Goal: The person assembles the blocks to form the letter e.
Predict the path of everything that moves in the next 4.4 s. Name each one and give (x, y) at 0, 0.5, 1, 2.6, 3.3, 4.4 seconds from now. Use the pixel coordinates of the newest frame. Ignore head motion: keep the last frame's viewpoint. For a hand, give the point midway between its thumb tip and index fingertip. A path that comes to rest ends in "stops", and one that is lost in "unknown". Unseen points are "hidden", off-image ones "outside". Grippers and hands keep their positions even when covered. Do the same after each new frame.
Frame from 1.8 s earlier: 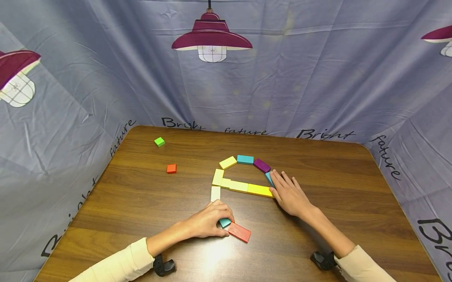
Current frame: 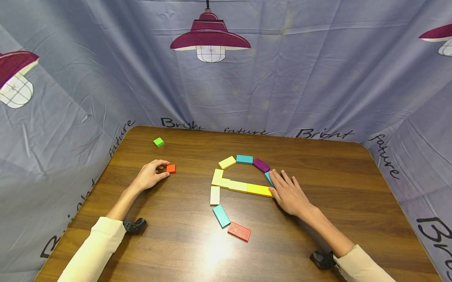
small red square block: (171, 168) (187, 170) (227, 193) (257, 238) stops
left hand: (172, 169) (190, 172) (229, 194) (259, 240) (258, 241) (227, 180)

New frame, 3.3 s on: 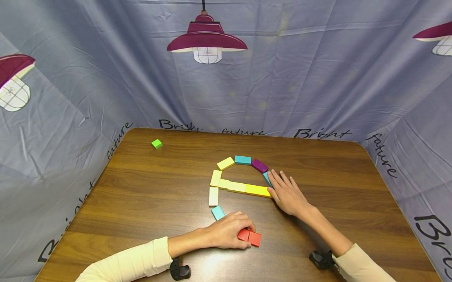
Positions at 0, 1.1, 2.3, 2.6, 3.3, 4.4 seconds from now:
small green square block: (157, 143) (157, 143) (157, 143) (158, 143) (173, 144) (249, 199)
left hand: (256, 241) (225, 181) (159, 144) (159, 143) (176, 145) (252, 202)

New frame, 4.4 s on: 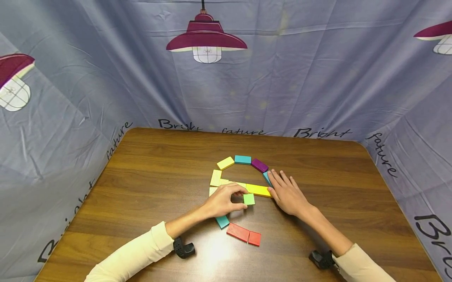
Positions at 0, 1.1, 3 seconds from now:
small green square block: (249, 199) (269, 231) (266, 237)
left hand: (252, 202) (271, 235) (269, 242)

